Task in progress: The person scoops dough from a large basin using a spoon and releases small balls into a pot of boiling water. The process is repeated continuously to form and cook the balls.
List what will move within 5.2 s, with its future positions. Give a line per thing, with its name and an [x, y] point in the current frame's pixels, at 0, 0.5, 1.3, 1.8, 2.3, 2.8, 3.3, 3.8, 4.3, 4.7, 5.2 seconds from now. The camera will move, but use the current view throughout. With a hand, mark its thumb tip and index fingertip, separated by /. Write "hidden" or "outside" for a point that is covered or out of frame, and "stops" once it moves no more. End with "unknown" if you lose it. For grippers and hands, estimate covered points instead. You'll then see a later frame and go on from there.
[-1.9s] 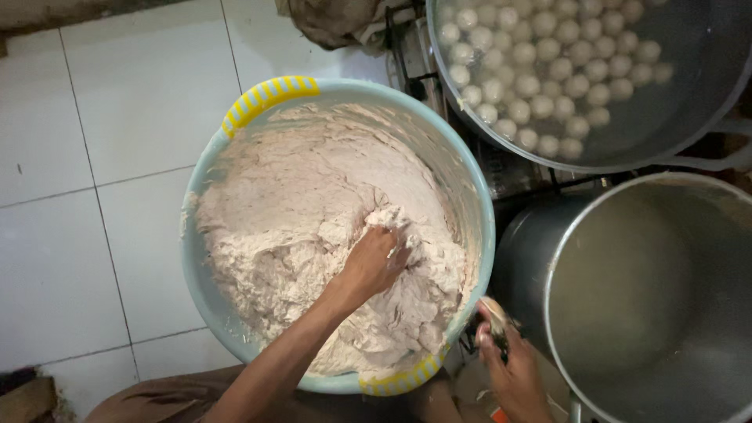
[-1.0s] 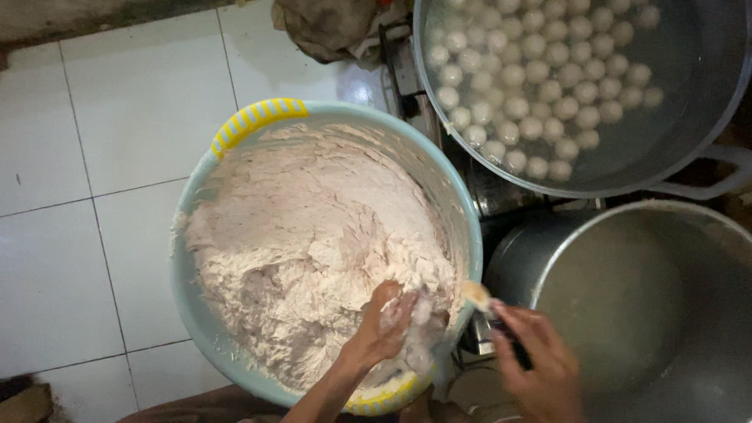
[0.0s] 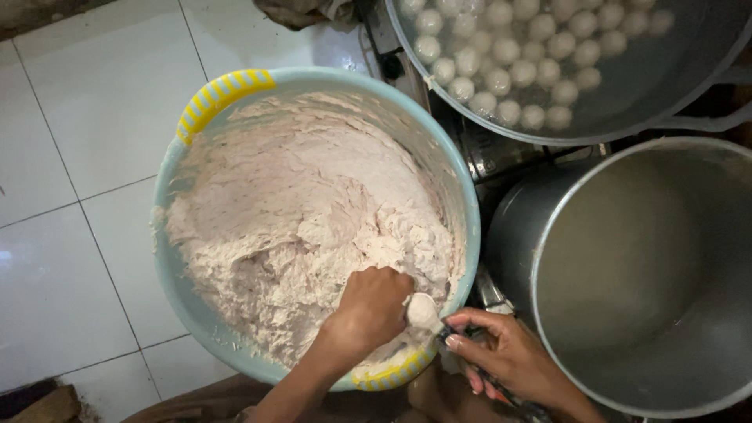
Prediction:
spoon with black patterned handle: [461, 348] [602, 267] [468, 312] [456, 333] [519, 327] [599, 281] [463, 320] [460, 354] [567, 270] [559, 265] [469, 311]
small dough ball: [422, 310] [584, 243] hidden hidden hidden hidden hidden hidden hidden hidden hidden
small dough ball: hidden hidden hidden [426, 303] [483, 293] hidden hidden hidden hidden hidden hidden
small dough ball: hidden hidden hidden hidden hidden hidden [435, 294] [423, 316] [548, 247] hidden hidden
left hand: [401, 310]/[399, 301] [391, 151]/[376, 143] [412, 286]/[414, 293] [431, 313]/[429, 294] [400, 272]/[398, 248] [418, 286]/[414, 269] [444, 298]/[438, 288] [421, 297]/[415, 269] [385, 179]/[375, 183] [391, 310]/[380, 296] [398, 282]/[402, 270]
right hand: [454, 341]/[444, 328] [598, 272]/[597, 261] [463, 326]/[472, 298] [449, 336]/[443, 321] [519, 328]/[505, 313] [585, 292]/[597, 270] [457, 332]/[460, 307] [457, 346]/[445, 334] [564, 276]/[566, 260] [556, 276]/[564, 255] [460, 322]/[470, 294]

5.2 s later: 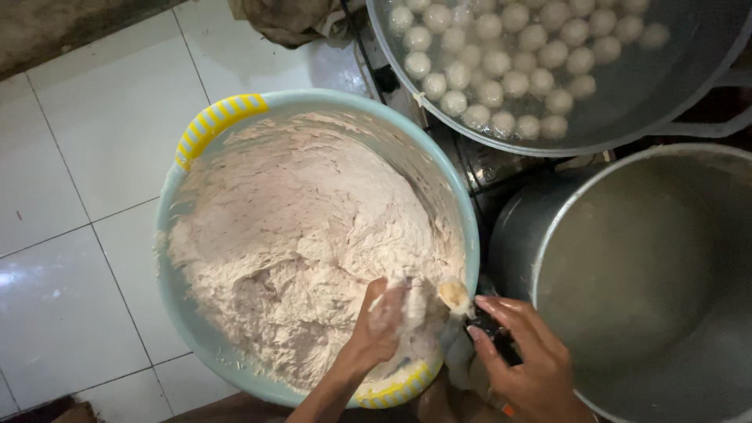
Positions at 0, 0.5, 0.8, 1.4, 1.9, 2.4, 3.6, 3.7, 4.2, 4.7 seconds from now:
spoon with black patterned handle: [483, 321] [467, 337] [470, 359] [596, 284] [509, 329] [472, 357] [605, 260] [618, 260] [471, 298] [449, 303]
small dough ball: hidden [435, 314] [430, 316] [573, 263] hidden hidden hidden hidden hidden hidden
small dough ball: hidden hidden hidden hidden hidden [438, 320] [578, 239] hidden hidden hidden
left hand: [410, 293]/[414, 280] [443, 320]/[440, 306] [433, 328]/[421, 311] [400, 309]/[394, 282] [438, 299]/[437, 312] [437, 326]/[426, 314] [413, 343]/[409, 331] [391, 314]/[382, 302] [407, 274]/[411, 281] [427, 293]/[423, 279]
right hand: [474, 333]/[484, 303] [463, 346]/[460, 324] [461, 348]/[449, 337] [594, 290]/[590, 275] [499, 344]/[511, 319] [466, 351]/[456, 336] [602, 271]/[608, 249] [609, 268]/[619, 244] [465, 313]/[471, 281] [446, 316]/[442, 297]

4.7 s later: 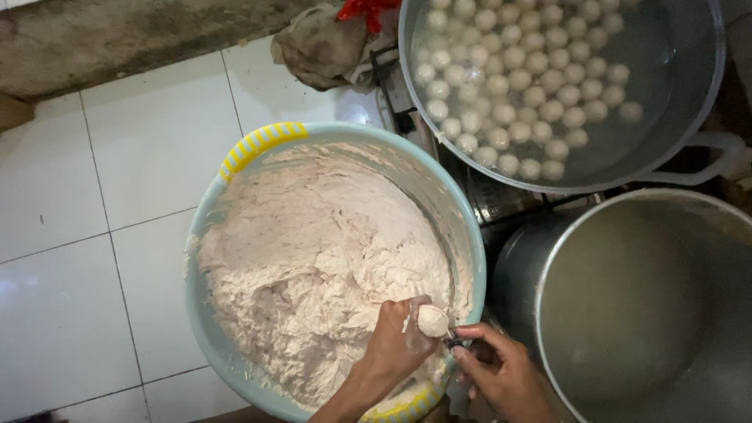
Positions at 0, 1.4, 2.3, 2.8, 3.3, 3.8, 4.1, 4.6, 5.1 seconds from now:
spoon with black patterned handle: [458, 343] [530, 337] [471, 377] [590, 295] [499, 331] [469, 383] [462, 399] [609, 322] [616, 285]
small dough ball: hidden hidden [436, 334] [569, 272] hidden hidden hidden hidden hidden
small dough ball: hidden hidden hidden hidden hidden [436, 338] [423, 357] [589, 287] hidden
left hand: [439, 329]/[436, 315] [415, 293]/[415, 291] [437, 341]/[427, 331] [416, 311]/[408, 304] [438, 310]/[435, 318] [437, 349]/[436, 332] [430, 338]/[414, 321] [343, 194]/[324, 186] [382, 294]/[379, 286]
right hand: [455, 355]/[452, 336] [526, 346]/[534, 323] [465, 363]/[451, 354] [589, 304]/[584, 289] [494, 347]/[499, 321] [462, 367]/[452, 354] [456, 384]/[443, 376] [610, 319]/[598, 314] [612, 292]/[615, 272]

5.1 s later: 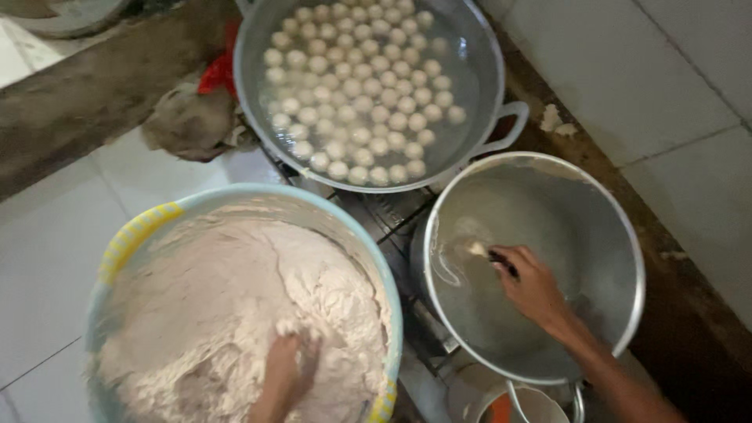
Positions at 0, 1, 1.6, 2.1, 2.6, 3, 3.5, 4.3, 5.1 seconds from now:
spoon with black patterned handle: [495, 257] [395, 402] [448, 358] [477, 290] [394, 382] [407, 419] [503, 293] [381, 387] [413, 414]
small dough ball: hidden [355, 372] [411, 333] hidden hidden hidden hidden hidden hidden
small dough ball: hidden hidden hidden hidden [365, 369] [364, 388] [482, 272] hidden hidden
left hand: [314, 343]/[310, 335] [359, 385]/[354, 374] [347, 353]/[332, 337] [350, 357]/[343, 354] [374, 376]/[366, 364] [360, 382]/[348, 362] [216, 328]/[204, 315] [366, 373]/[359, 365] [354, 362]/[336, 347]
right hand: [493, 265]/[491, 247] [384, 392]/[376, 385] [450, 355]/[441, 348] [475, 308]/[474, 287] [394, 399]/[391, 375] [394, 409]/[388, 401] [501, 299]/[502, 289] [379, 401]/[378, 370] [402, 402]/[393, 397]

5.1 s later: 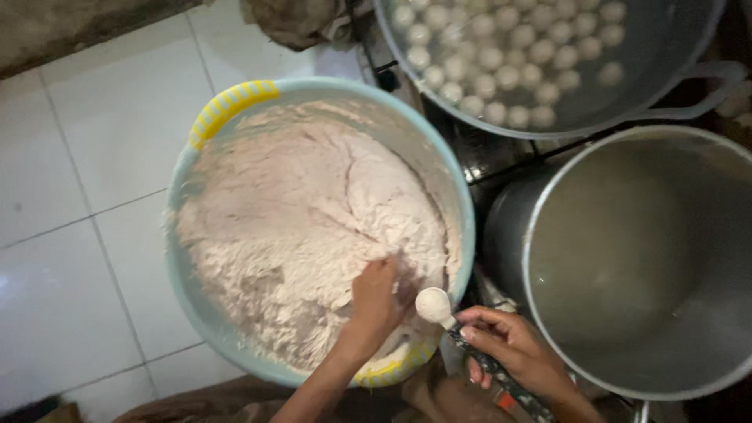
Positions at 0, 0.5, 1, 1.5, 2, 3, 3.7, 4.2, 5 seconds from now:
spoon with black patterned handle: [474, 348] [592, 242] [491, 304] [459, 340] [559, 337] [457, 325] [583, 296] [596, 265] [463, 345]
small dough ball: hidden hidden hidden [421, 300] [509, 287] hidden hidden hidden hidden
small dough ball: hidden hidden hidden hidden hidden [425, 298] [560, 258] hidden hidden
left hand: [418, 282]/[402, 262] [399, 292]/[388, 265] [425, 295]/[424, 299] [419, 312]/[410, 293] [377, 287]/[368, 266] [432, 305]/[431, 293] [370, 190]/[349, 185] [435, 281]/[427, 271] [431, 315]/[423, 299]
right hand: [467, 333]/[453, 325] [591, 250]/[592, 233] [482, 317]/[492, 292] [451, 329]/[442, 321] [555, 322]/[541, 312] [451, 333]/[447, 313] [585, 293]/[574, 286] [582, 279]/[591, 254] [451, 334]/[441, 325]

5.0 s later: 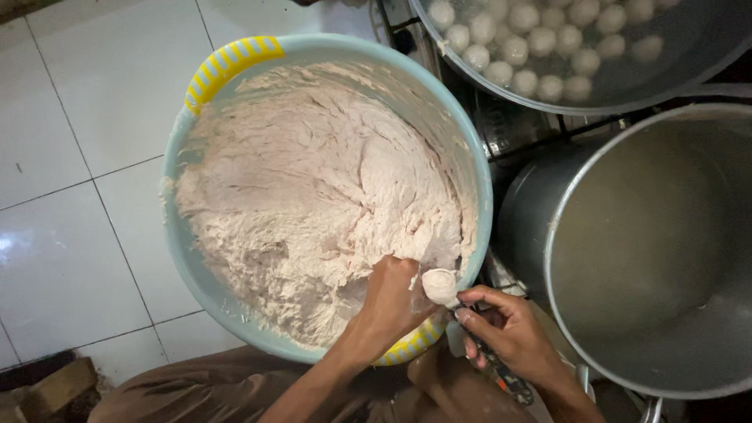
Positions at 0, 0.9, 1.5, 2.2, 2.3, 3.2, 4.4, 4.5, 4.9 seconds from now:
spoon with black patterned handle: [474, 329] [614, 232] [548, 277] [462, 332] [464, 338] [494, 289] [632, 278] [629, 253] [626, 244]
small dough ball: [438, 284] [587, 218] hidden hidden hidden hidden hidden hidden hidden
small dough ball: hidden hidden hidden hidden hidden hidden [617, 245] [605, 232] hidden
left hand: [442, 297]/[435, 280] [386, 265]/[371, 264] [410, 271]/[415, 261] [419, 299]/[412, 284] [414, 299]/[408, 279] [443, 272]/[438, 273] [394, 153]/[372, 142] [430, 162]/[418, 151] [390, 279]/[374, 257]
right hand: [461, 317]/[451, 308] [610, 241]/[614, 224] [538, 285]/[555, 259] [453, 317]/[444, 310] [455, 326]/[444, 316] [486, 305]/[492, 280] [634, 276]/[624, 265] [627, 257]/[631, 241] [618, 254]/[626, 231]

